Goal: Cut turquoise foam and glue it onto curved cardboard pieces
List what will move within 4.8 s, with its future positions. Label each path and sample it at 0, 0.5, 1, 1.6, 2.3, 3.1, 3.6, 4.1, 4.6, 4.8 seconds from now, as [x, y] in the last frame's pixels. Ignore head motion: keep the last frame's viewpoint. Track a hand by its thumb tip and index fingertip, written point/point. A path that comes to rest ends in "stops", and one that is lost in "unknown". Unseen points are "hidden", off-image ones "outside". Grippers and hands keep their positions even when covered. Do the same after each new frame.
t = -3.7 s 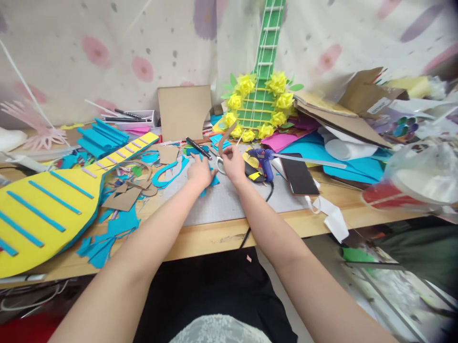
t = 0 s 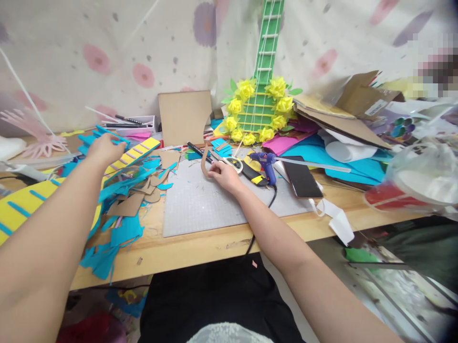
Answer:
curved brown cardboard piece: [204, 166] [202, 167] [203, 178] [203, 178] [203, 178] [203, 178] hidden hidden hidden hidden
large creased turquoise sheet: [99, 140] [85, 125] [156, 136] [163, 128] [175, 149] [175, 156] [195, 163] [198, 168] [201, 177] [197, 171]
left hand: [128, 147]/[123, 145] [129, 139]/[109, 127] [195, 166]/[191, 142] [159, 144]/[158, 141] [163, 151]/[159, 149] [172, 148]/[170, 143] [187, 157]/[183, 149] [201, 169]/[194, 165] [207, 168]/[204, 143] [201, 162]/[203, 150]
right hand: [209, 174]/[210, 173] [209, 177]/[208, 177] [188, 150]/[196, 139] [171, 135]/[172, 133] [193, 155]/[194, 152] [184, 156]/[192, 140] [201, 153]/[203, 151] [205, 161]/[206, 150] [208, 168]/[201, 153] [204, 166]/[204, 154]

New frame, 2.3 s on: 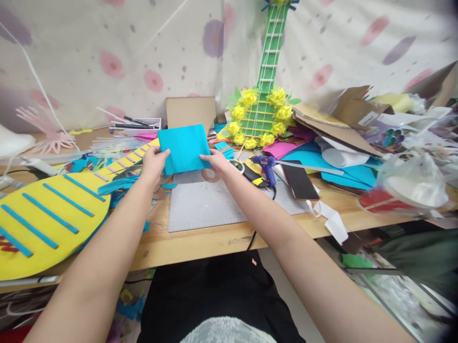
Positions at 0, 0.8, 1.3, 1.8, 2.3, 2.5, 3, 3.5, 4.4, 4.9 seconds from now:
large creased turquoise sheet: [184, 149] [185, 154] [202, 162] [206, 166] [208, 174] [205, 169] [198, 170] [188, 170] [185, 169] [190, 165]
left hand: [171, 150]/[167, 148] [180, 148]/[179, 143] [193, 157]/[190, 150] [207, 168]/[200, 164] [212, 167]/[210, 144] [207, 161]/[209, 151] [198, 159]/[182, 160] [191, 160]/[171, 158] unknown
right hand: [198, 155]/[200, 152] [192, 155]/[199, 142] [207, 153]/[208, 152] [211, 161]/[212, 151] [213, 167]/[207, 153] [210, 166]/[210, 154] [210, 166]/[215, 160] [201, 178]/[205, 166] [199, 166]/[203, 163] [205, 158]/[209, 157]

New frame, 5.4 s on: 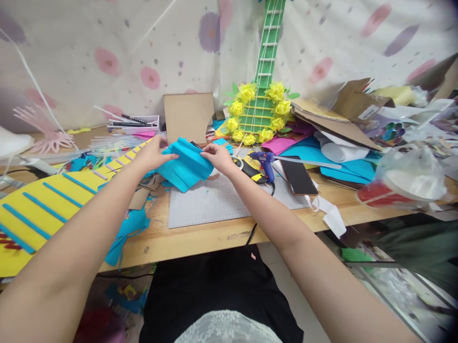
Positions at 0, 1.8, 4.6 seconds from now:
large creased turquoise sheet: [185, 165] [177, 153] [175, 148]
white-handled scissors: [236, 163] [224, 164] [197, 171]
left hand: [177, 154]/[170, 143] [171, 161]/[170, 158] [170, 165]/[165, 156]
right hand: [200, 154]/[201, 154] [230, 166]/[230, 163] [188, 175]/[198, 179]

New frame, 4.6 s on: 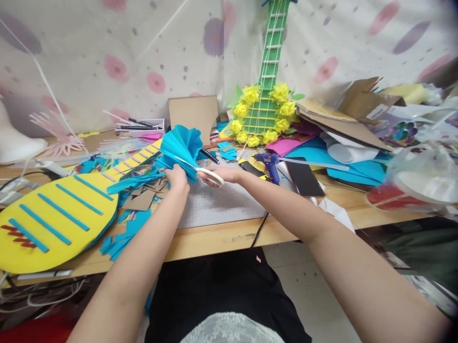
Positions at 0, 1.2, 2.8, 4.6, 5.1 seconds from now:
large creased turquoise sheet: [180, 150] [183, 154] [170, 154] hidden [123, 138]
small folded turquoise piece: hidden hidden [196, 151] [227, 152] [226, 151]
white-handled scissors: [203, 172] [197, 170] [214, 152] [239, 149] [237, 152]
left hand: [176, 166]/[170, 158] [177, 166]/[174, 162] [169, 158]/[168, 151] unknown
right hand: [194, 176]/[203, 180] [184, 171]/[195, 177] [202, 157]/[210, 159] [232, 162]/[235, 158] [230, 162]/[234, 158]

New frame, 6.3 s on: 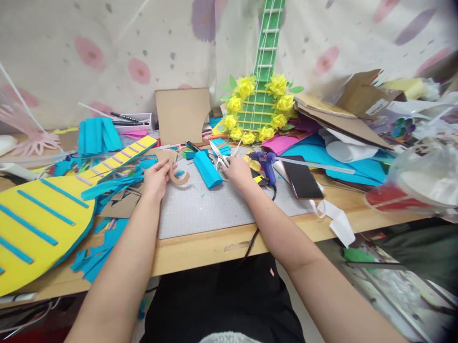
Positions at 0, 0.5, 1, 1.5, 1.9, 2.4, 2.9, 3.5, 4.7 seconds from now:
curved brown cardboard piece: [177, 178] [178, 177] [186, 188] [182, 192] [176, 173] [179, 170] [176, 168] [185, 172] [180, 172]
small folded turquoise piece: [207, 169] [204, 167] [199, 167] [196, 168] [199, 162] [193, 166] stops
white-handled scissors: [221, 159] [218, 171] stops
blue hot glue gun: [266, 162] [266, 162] [266, 162] [266, 162] [266, 162] [266, 162] [272, 154] [258, 135] [221, 161]
left hand: [170, 164]/[170, 160] [170, 165]/[172, 162] [188, 162]/[184, 168] [196, 165]/[184, 171] [167, 156]/[166, 159] [160, 156]/[175, 161] [169, 157]/[174, 159] [178, 160]/[182, 159] [170, 160]/[176, 157]
right hand: [221, 166]/[225, 165] [209, 175]/[207, 163] [216, 158]/[213, 160] [207, 169]/[210, 154] [212, 165]/[214, 157] [262, 176]/[275, 181] [266, 156]/[268, 158] [251, 136]/[251, 142] [214, 166]/[222, 176]

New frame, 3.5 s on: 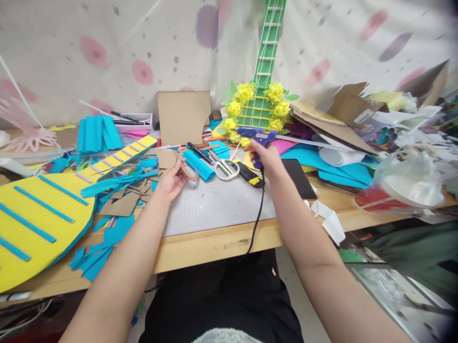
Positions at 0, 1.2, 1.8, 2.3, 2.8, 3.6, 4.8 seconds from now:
blue hot glue gun: [258, 138] [221, 162] [221, 162] [222, 162] [222, 163] [220, 167] [213, 168]
left hand: [180, 160]/[184, 159] [173, 159]/[179, 157] [173, 160]/[179, 157] [171, 159]/[177, 157] [170, 158]/[175, 156] [170, 158]/[175, 156] [179, 159]/[183, 158]
right hand: [252, 139]/[251, 145] [216, 166]/[222, 176] [216, 166]/[223, 176] [216, 167]/[224, 176] [217, 168]/[225, 177] [215, 172]/[223, 179] [207, 174]/[210, 172]

